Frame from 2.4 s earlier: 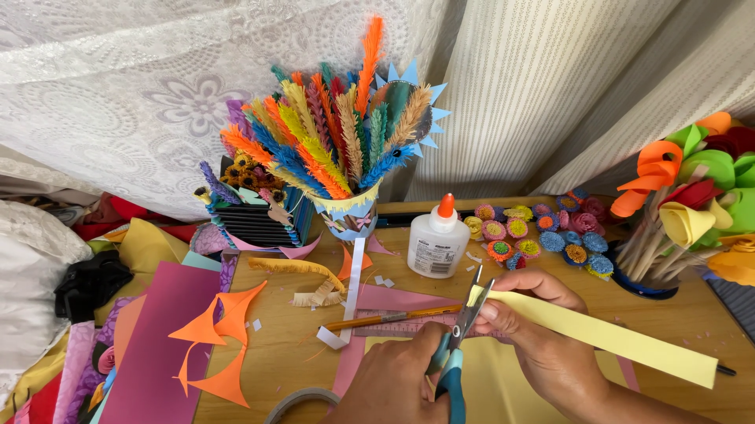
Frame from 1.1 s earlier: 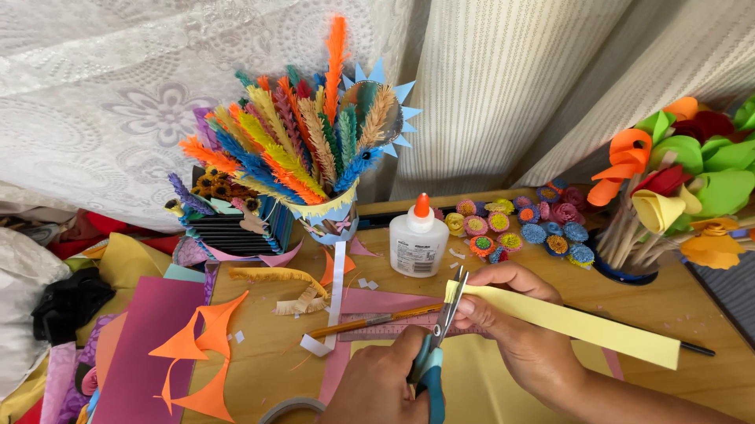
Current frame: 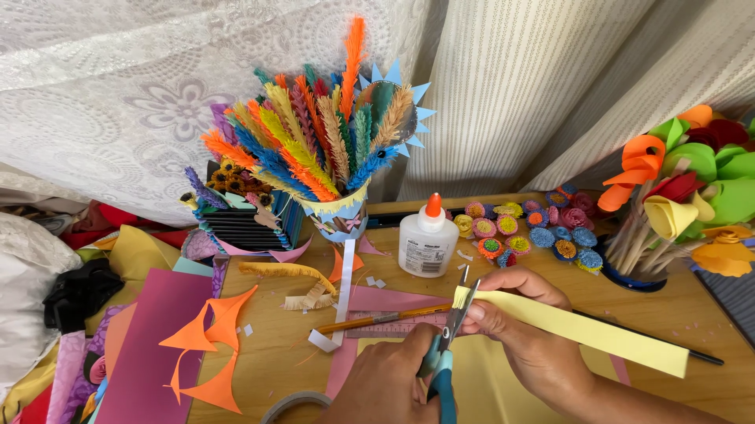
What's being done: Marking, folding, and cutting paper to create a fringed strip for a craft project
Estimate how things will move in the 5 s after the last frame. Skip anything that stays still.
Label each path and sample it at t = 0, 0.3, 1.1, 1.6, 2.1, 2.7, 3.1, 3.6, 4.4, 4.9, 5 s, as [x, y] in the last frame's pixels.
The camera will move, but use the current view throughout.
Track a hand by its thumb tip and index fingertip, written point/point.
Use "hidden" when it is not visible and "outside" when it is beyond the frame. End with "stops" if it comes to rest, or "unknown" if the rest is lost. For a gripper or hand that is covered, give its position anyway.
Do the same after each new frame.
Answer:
left hand: [432, 397]/[440, 353] [428, 394]/[439, 355] [439, 398]/[441, 358] [433, 395]/[433, 365] [431, 394]/[435, 363] [424, 393]/[434, 358] [424, 394]/[432, 363] [424, 394]/[434, 359] [428, 395]/[429, 368] [424, 394]/[430, 363] [422, 394]/[433, 357]

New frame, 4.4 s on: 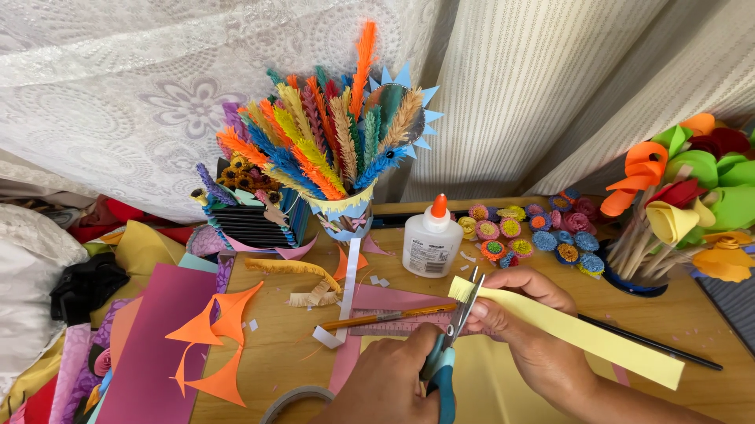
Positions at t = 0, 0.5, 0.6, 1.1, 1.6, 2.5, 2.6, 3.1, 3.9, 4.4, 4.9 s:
left hand: [430, 392]/[431, 366] [426, 392]/[433, 362] [424, 392]/[435, 356] [424, 390]/[435, 352] [429, 392]/[435, 361] [424, 391]/[439, 353] [427, 392]/[444, 347] [429, 395]/[438, 362] [431, 391]/[432, 363] [430, 390]/[440, 353] [433, 394]/[437, 363]

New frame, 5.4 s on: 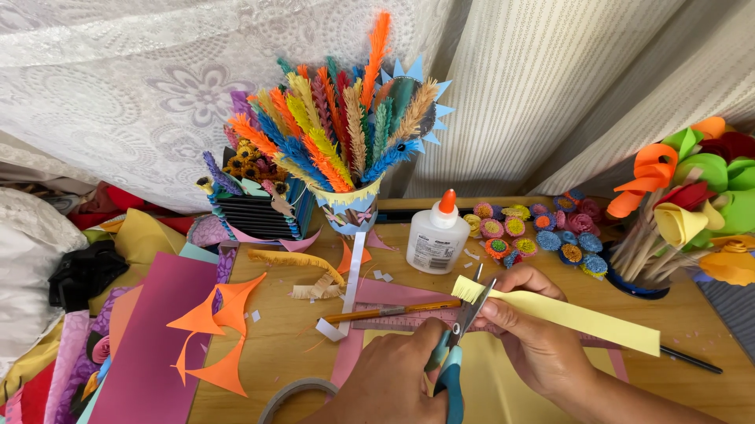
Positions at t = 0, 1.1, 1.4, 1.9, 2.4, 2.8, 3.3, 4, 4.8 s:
long yellow paper strip: [556, 312] [557, 316] [557, 317] [555, 317] [555, 318] [554, 320] [587, 305] [578, 309] [551, 317]
left hand: [435, 386]/[446, 348] [429, 387]/[438, 356] [433, 388]/[439, 356] [430, 389]/[439, 357] [430, 388]/[444, 347] [435, 385]/[445, 347] [422, 384]/[434, 355] [427, 388]/[432, 359] [433, 388]/[434, 361]
right hand: [487, 307]/[502, 297] [485, 309]/[498, 297] [485, 308]/[498, 296] [484, 305]/[496, 296] [484, 305]/[497, 297] [484, 309]/[489, 302] [506, 285]/[506, 269] [500, 282]/[509, 273] [479, 305]/[482, 295]

